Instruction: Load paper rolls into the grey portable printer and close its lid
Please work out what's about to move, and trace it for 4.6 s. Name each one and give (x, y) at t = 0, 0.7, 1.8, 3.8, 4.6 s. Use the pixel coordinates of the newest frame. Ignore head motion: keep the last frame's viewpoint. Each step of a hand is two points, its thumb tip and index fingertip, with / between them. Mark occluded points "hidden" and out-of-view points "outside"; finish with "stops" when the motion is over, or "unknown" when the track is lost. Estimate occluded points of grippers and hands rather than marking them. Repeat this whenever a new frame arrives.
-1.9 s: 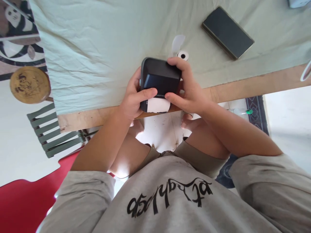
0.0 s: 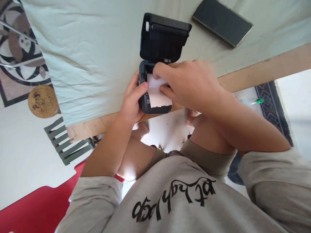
grey portable printer: (156, 84) (151, 78) (147, 78) (151, 76) (151, 82)
thin paper roll with wide black core: (158, 87) (209, 41) (203, 45) stops
thick white paper roll with small core: (169, 54) (169, 54) (169, 54) hidden (149, 90)
left hand: (147, 79)/(151, 71) (132, 71)/(146, 73) (124, 70)/(143, 71) (136, 69)/(145, 69) (151, 86)/(146, 71)
right hand: (163, 86)/(159, 78) (197, 49)/(200, 45) (177, 66)/(173, 42) unknown

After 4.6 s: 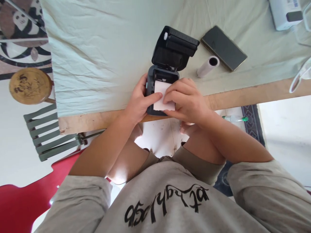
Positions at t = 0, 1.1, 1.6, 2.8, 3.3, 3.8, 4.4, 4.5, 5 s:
grey portable printer: (163, 87) (166, 90) (164, 90) (164, 86) (165, 88) (163, 85) (157, 84) (158, 85) (160, 85)
thick white paper roll with small core: (164, 95) hidden hidden (167, 90) (167, 92) (205, 76) (181, 73) (180, 73) (183, 71)
left hand: (163, 91)/(159, 77) (165, 96)/(161, 79) (164, 93)/(162, 79) (157, 79)/(161, 79) (159, 82)/(163, 79) (154, 77)/(160, 79) (140, 77)/(154, 78) (141, 77)/(154, 78) (147, 78)/(156, 79)
right hand: (165, 107)/(167, 104) (171, 101)/(168, 74) (168, 101)/(168, 72) (187, 63)/(198, 72) (169, 94)/(166, 80) (199, 77)/(195, 74) (174, 83)/(175, 69) (174, 85)/(175, 66) (201, 69)/(211, 48)

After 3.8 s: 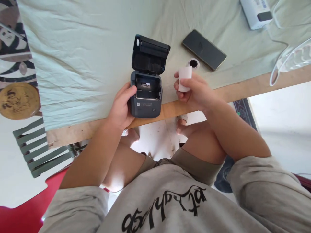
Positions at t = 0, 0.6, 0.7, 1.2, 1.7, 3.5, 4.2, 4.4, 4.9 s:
grey portable printer: (147, 91) (141, 90) (141, 91) (144, 90) (146, 91) (146, 94) (152, 101) (151, 103) (151, 100)
thin paper roll with wide black core: (193, 65) (193, 65) (193, 65) (191, 67) (198, 57) hidden hidden hidden hidden
thick white paper roll with small core: (185, 79) (164, 77) stops
black smartphone: (204, 50) (204, 50) (204, 50) (204, 50) (204, 50) (204, 50) (204, 50) (200, 48) (199, 56)
left hand: (136, 84)/(143, 85) (123, 85)/(137, 84) (124, 85)/(137, 84) (129, 85)/(139, 85) (132, 85)/(141, 85) unknown
right hand: (180, 80)/(178, 77) (160, 86)/(159, 73) (161, 89)/(159, 70) (185, 72)/(190, 52) (195, 62)/(205, 44) (159, 101)/(156, 101) (188, 58)/(186, 51) (199, 54)/(208, 32) (195, 65)/(203, 46)

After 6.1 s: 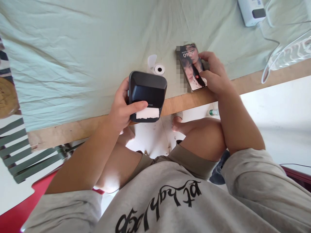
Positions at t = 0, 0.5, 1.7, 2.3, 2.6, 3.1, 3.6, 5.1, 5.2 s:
grey portable printer: (147, 96) (147, 96) (146, 95) (146, 95) (146, 95) (146, 95) (146, 95) (142, 89) (143, 88)
black smartphone: (192, 67) (192, 66) (193, 66) (193, 66) (193, 66) (190, 63) (191, 60) (195, 62) (195, 62)
left hand: (146, 106)/(142, 84) (146, 106)/(142, 84) (147, 105)/(141, 83) (147, 104)/(142, 82) (145, 104)/(141, 81) (148, 102)/(143, 82) (146, 103)/(141, 83) (122, 78)/(139, 80) (128, 80)/(140, 81)
right hand: (201, 75)/(196, 57) (200, 77)/(195, 57) (207, 62)/(197, 51) (208, 68)/(203, 57) (205, 71)/(203, 58) (184, 78)/(193, 54) (187, 76)/(199, 47) (151, 89)/(150, 79) (158, 73)/(156, 73)

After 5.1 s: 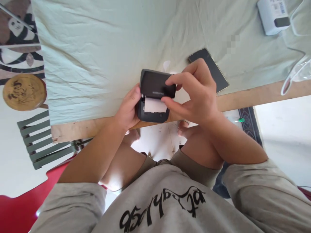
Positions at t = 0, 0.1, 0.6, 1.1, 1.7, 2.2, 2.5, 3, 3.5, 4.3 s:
grey portable printer: (155, 95) (157, 94) (156, 96) (156, 95) (148, 90) (148, 92) (145, 91) (139, 89) (148, 92) hidden
thin paper roll with wide black core: hidden (158, 97) (158, 100) (213, 78) (189, 71) (185, 74) stops
thick white paper roll with small core: (173, 77) (173, 77) (173, 77) (173, 77) (173, 77) (173, 77) (165, 81) (175, 92) (178, 97) (186, 85)
left hand: (138, 83)/(153, 86) (144, 86)/(153, 87) (149, 90)/(154, 87) (145, 88)/(153, 89) (128, 81)/(147, 83) (126, 84)/(143, 86) (123, 81)/(140, 85) (119, 81)/(136, 81) (128, 80)/(145, 85) unknown
right hand: (165, 96)/(164, 87) (173, 82)/(171, 81) (165, 95)/(162, 97) (207, 85)/(214, 66) (182, 81)/(184, 71) (178, 84)/(177, 65) (168, 87)/(160, 75) (176, 97)/(175, 90) (177, 90)/(176, 88) (180, 94)/(176, 67)

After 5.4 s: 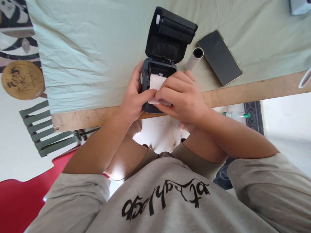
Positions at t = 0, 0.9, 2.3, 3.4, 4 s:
thick white paper roll with small core: (158, 87) hidden hidden (164, 88) (164, 90)
left hand: (157, 87)/(153, 64) (161, 98)/(152, 66) (135, 67)/(153, 78) (148, 72)/(159, 74) (152, 73)/(159, 80)
right hand: (156, 100)/(163, 99) (170, 98)/(167, 69) (170, 92)/(169, 57) (188, 57)/(194, 60) (170, 90)/(167, 82)

